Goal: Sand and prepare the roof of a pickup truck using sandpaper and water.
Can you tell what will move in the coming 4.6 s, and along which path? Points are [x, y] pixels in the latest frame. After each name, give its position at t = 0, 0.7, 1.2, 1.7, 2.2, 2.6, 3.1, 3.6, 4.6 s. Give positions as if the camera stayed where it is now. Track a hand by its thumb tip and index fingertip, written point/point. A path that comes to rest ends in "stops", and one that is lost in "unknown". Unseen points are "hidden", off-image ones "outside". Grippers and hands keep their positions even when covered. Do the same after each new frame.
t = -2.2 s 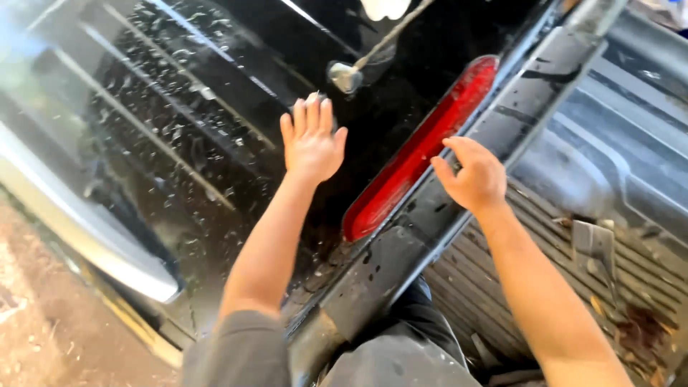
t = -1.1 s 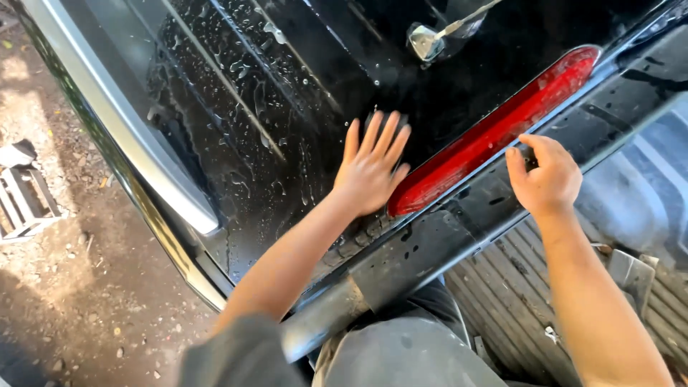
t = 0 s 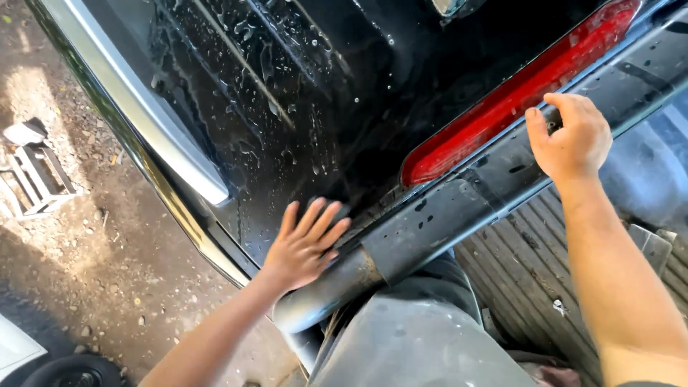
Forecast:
folded gray sandpaper: [323, 216] [353, 182] [380, 157] [410, 127] [458, 92] outside [526, 16] [441, 138] [287, 43]
left hand: [338, 254]/[349, 219] [364, 219]/[374, 182] [391, 197]/[402, 161] [424, 159]/[434, 122] [465, 132]/[479, 92] [565, 32]/outside [555, 53]/[556, 12] [417, 124]/[433, 133] [282, 188]/[236, 203]
right hand: [536, 118]/[549, 111] [529, 123]/[545, 112] [530, 122]/[547, 108] [534, 118]/[545, 107] [543, 118]/[552, 107] [533, 127]/[542, 115] [528, 128]/[536, 113] [454, 127]/[443, 114] [295, 74]/[274, 36]

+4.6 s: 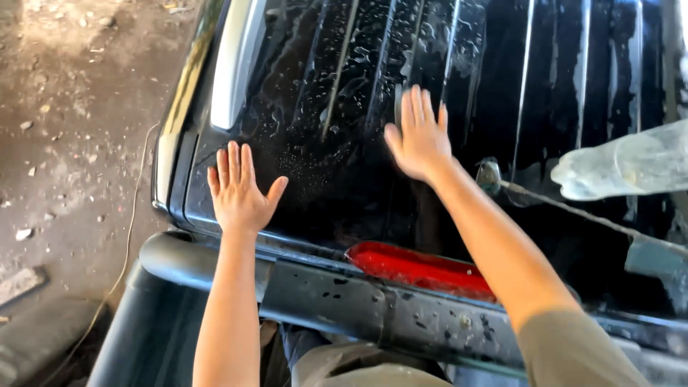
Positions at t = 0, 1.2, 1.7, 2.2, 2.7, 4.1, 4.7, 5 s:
folded gray sandpaper: [409, 110] [345, 200] [334, 198] [332, 186] [336, 138] [362, 36] [349, 66] [362, 8]
left hand: [283, 178]/[242, 144] [251, 182]/[189, 182] [254, 186]/[191, 187] [255, 184]/[191, 182] [252, 184]/[189, 184] [305, 99]/[294, 56] stops
right hand: [388, 131]/[407, 94] [344, 222]/[336, 176] [340, 220]/[326, 176] [339, 214]/[324, 172] [334, 164]/[333, 118] [341, 56]/[367, 21] [335, 93]/[355, 52] [345, 17]/outside

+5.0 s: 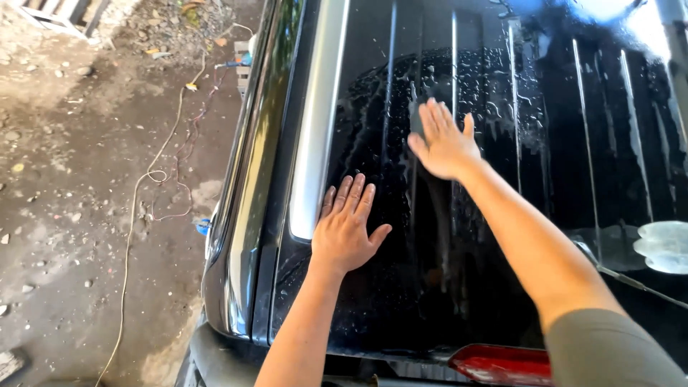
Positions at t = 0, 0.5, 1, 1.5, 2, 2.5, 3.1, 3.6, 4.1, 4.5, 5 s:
folded gray sandpaper: [425, 123] [421, 152] [429, 171] [439, 194] [424, 166] [423, 148] [440, 203] [439, 166] [428, 140] [449, 153] [447, 271]
left hand: [388, 227]/[370, 183] [386, 227]/[367, 183] [385, 225]/[367, 182] [384, 225]/[365, 182] [388, 222]/[370, 181] [390, 226]/[374, 184] [397, 230]/[381, 188] [396, 229]/[380, 189] [399, 233]/[381, 194] [398, 233]/[383, 192] [387, 229]/[374, 192]
right hand: [411, 134]/[424, 101] [414, 174]/[421, 135] [420, 195]/[433, 155] [425, 217]/[443, 175] [412, 191]/[426, 150] [411, 168]/[429, 130] [426, 231]/[448, 190] [426, 185]/[446, 148] [413, 153]/[434, 122] [433, 164]/[455, 134] [436, 291]/[449, 254]

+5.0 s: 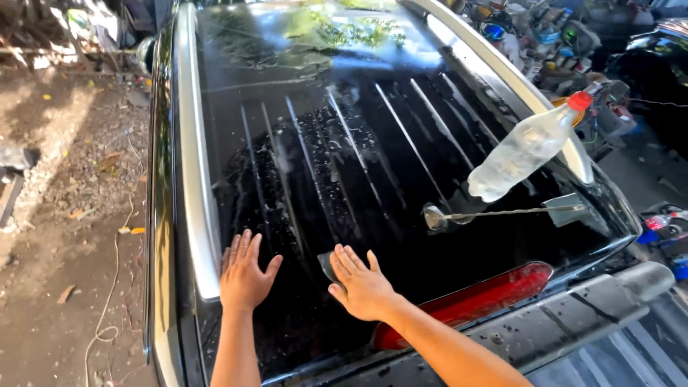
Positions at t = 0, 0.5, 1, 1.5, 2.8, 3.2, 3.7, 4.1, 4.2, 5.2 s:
folded gray sandpaper: [335, 267] [435, 282] [426, 293] [424, 284] [309, 222] hidden hidden hidden hidden [391, 290]
clear plastic water bottle with red cap: [525, 151] [525, 151] [525, 151] [446, 138] [327, 333] [322, 332] [331, 339] [337, 339] [340, 342] [379, 144]
left hand: [278, 257]/[256, 233] [282, 259]/[257, 242] [509, 201]/[492, 143] [468, 163]/[443, 133] [286, 320]/[332, 309] [278, 317]/[326, 308] [287, 322]/[330, 315] [297, 323]/[336, 314] [299, 325]/[339, 317] [426, 162]/[388, 134]
right hand: [332, 286]/[334, 253] [451, 270]/[424, 270] [435, 298]/[410, 281] [434, 287]/[413, 275] [307, 241]/[299, 209] [308, 265]/[298, 231] [318, 268]/[313, 230] [310, 248]/[307, 215] [324, 278]/[312, 243] [404, 278]/[387, 281]

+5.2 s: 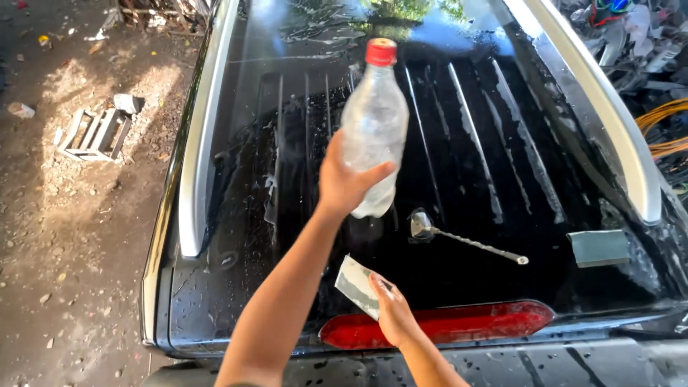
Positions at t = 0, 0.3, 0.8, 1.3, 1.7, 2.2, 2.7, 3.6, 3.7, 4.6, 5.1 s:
folded gray sandpaper: [360, 287] [379, 297] [390, 268] [366, 303] [333, 260] [299, 231] [318, 257] [282, 293] [329, 287] [263, 302] [277, 297]
clear plastic water bottle with red cap: [373, 134] [435, 131] [417, 174] stops
left hand: [392, 166]/[361, 128] [450, 158]/[417, 119] [393, 229]/[372, 211] [364, 311]/[352, 307] [325, 283]/[332, 259] [306, 255]/[308, 221] [313, 291]/[329, 258] [281, 327]/[300, 292] [325, 321]/[342, 287] [251, 337]/[277, 310] [268, 334]/[293, 304]
right hand: [374, 279]/[361, 276] [379, 282]/[367, 273] [401, 259]/[388, 252] [376, 287]/[369, 283] [390, 278]/[391, 265] [360, 334]/[375, 318] [366, 345]/[378, 340] [406, 352]/[410, 350] [409, 354]/[412, 354] [403, 349]/[406, 356] [406, 356]/[407, 368]

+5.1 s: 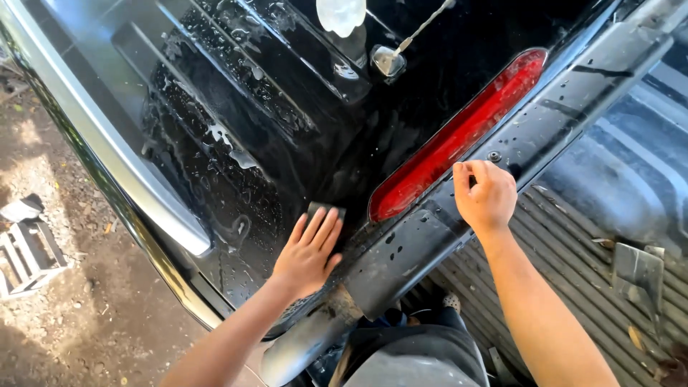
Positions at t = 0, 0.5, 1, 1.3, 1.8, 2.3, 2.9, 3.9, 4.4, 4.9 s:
folded gray sandpaper: [325, 220] [337, 212] [304, 257] [356, 223] [336, 248] [347, 228] [335, 231] [379, 270] [355, 261] hidden
left hand: [344, 251]/[341, 214] [351, 246]/[351, 211] [315, 290]/[318, 256] [358, 255]/[368, 227] [333, 281]/[351, 257] [341, 263]/[362, 239] [339, 267]/[354, 239] [362, 278]/[364, 274] [355, 319]/[344, 325] [326, 337]/[326, 337]
right hand: [458, 165]/[465, 174] [456, 169]/[463, 177] [462, 169]/[467, 178] [460, 171]/[467, 182] [463, 172]/[468, 180] [467, 174]/[470, 182] [470, 187]/[476, 186] [395, 265]/[371, 259] [367, 262]/[346, 266] [389, 265]/[359, 281]

